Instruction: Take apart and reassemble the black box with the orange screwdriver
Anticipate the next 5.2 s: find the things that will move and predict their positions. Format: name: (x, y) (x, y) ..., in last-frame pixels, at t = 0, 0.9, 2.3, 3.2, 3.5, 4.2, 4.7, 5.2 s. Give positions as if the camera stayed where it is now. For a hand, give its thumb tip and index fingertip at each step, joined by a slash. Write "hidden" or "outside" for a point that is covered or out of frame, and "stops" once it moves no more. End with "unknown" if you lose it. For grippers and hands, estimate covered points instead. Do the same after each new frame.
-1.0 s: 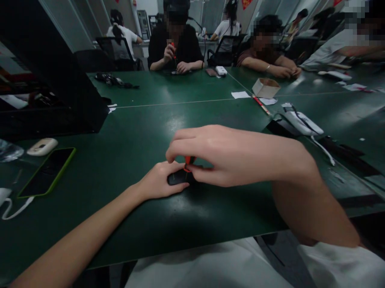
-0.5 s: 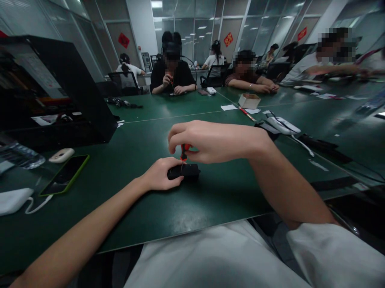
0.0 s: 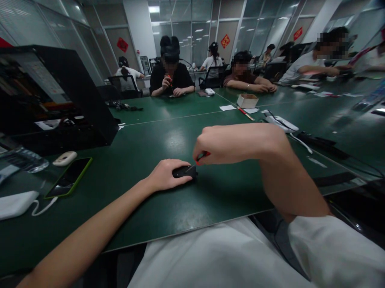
orange and black screwdriver: (200, 157) (209, 155) (210, 152) (210, 165) (204, 163) (204, 166) (205, 161) (197, 163)
right hand: (202, 159)/(200, 164) (212, 155)/(207, 160) (211, 161)/(208, 161) (210, 166)/(212, 168) (200, 163)/(212, 163) (198, 165)/(212, 165) (200, 158)/(213, 162) (192, 160)/(205, 164)

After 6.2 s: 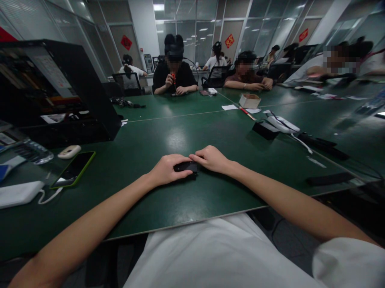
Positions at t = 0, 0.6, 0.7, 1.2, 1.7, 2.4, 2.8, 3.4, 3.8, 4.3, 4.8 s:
black box with green circuit board: (186, 170) (186, 169) (186, 170) (186, 170) (181, 169) (181, 169) (181, 169) (181, 169) (180, 169) (220, 152) (293, 148)
flat black box lid: (186, 166) (185, 164) (186, 165) (186, 165) (174, 148) (165, 146) (166, 145) (167, 145) (167, 147) (167, 146) (175, 143)
left hand: (191, 173)/(193, 162) (191, 173)/(193, 159) (191, 173)/(193, 161) (191, 173)/(194, 161) (175, 143)/(182, 150) (160, 140)/(172, 141) (163, 138)/(171, 141) (163, 139)/(171, 142) (164, 138)/(171, 142) (165, 141)/(171, 142) (175, 145)/(175, 142)
right hand: (189, 157)/(199, 165) (192, 157)/(202, 166) (192, 157)/(202, 164) (192, 157)/(200, 164) (197, 148)/(204, 155) (195, 154)/(194, 152) (194, 156)/(192, 155) (194, 156)/(191, 155) (178, 176)/(175, 158) (217, 155)/(214, 142) (289, 145)/(297, 140)

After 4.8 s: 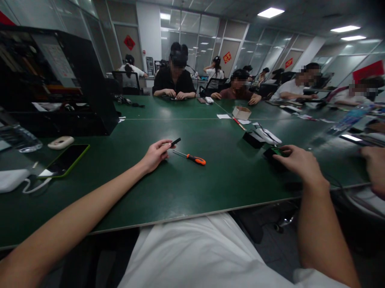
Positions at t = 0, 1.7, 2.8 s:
flat black box lid: (173, 143) (178, 166) (177, 167)
left hand: (173, 145)/(173, 142) (185, 169)/(188, 166) (184, 168)/(188, 169)
right hand: (273, 155)/(279, 150) (287, 158)/(290, 158) unknown

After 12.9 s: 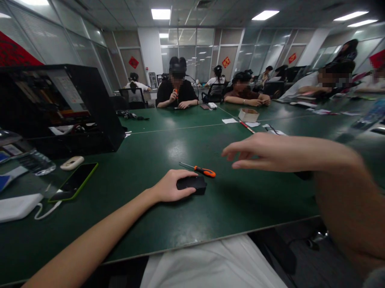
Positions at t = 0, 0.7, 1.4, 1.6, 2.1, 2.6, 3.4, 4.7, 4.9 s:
orange and black screwdriver: (199, 170) (206, 149) (206, 157) (207, 157) (201, 155) (200, 157) (201, 155) (191, 163) (192, 164)
left hand: (195, 191)/(198, 176) (197, 188)/(199, 177) (197, 187)/(198, 177) (197, 188)/(198, 177) (197, 187)/(198, 177) (195, 191)/(198, 175) (192, 192)/(196, 177) (192, 179)/(196, 183) (193, 181)/(195, 185)
right hand: (231, 168)/(223, 158) (207, 145)/(209, 147) (205, 151)/(209, 154) (207, 151)/(211, 154) (202, 156)/(197, 157) (202, 157)/(198, 159) (202, 155)/(195, 156) (190, 165)/(191, 167) (187, 165)/(186, 161)

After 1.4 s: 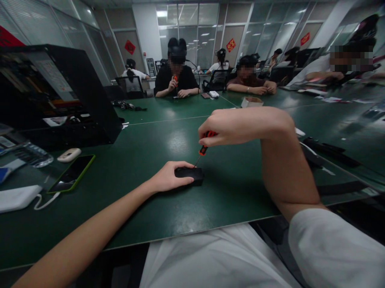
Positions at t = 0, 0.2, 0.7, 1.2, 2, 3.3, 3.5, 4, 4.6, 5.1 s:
orange and black screwdriver: (203, 149) (205, 150) (198, 147) (197, 149) (198, 147) (188, 155) (189, 157) (187, 156) (190, 157) (186, 156)
left hand: (194, 180)/(196, 169) (194, 180)/(196, 170) (194, 180)/(196, 169) (192, 183)/(196, 168) (190, 184)/(194, 169) (189, 172)/(193, 176) (189, 174)/(192, 178) stops
right hand: (203, 142)/(207, 146) (204, 143)/(209, 146) (199, 149)/(194, 149) (199, 149)/(194, 151) (199, 147)/(191, 148) (186, 158)/(187, 160) (182, 158)/(182, 154) (188, 155)/(176, 152) (184, 154)/(186, 152) (187, 156)/(187, 159)

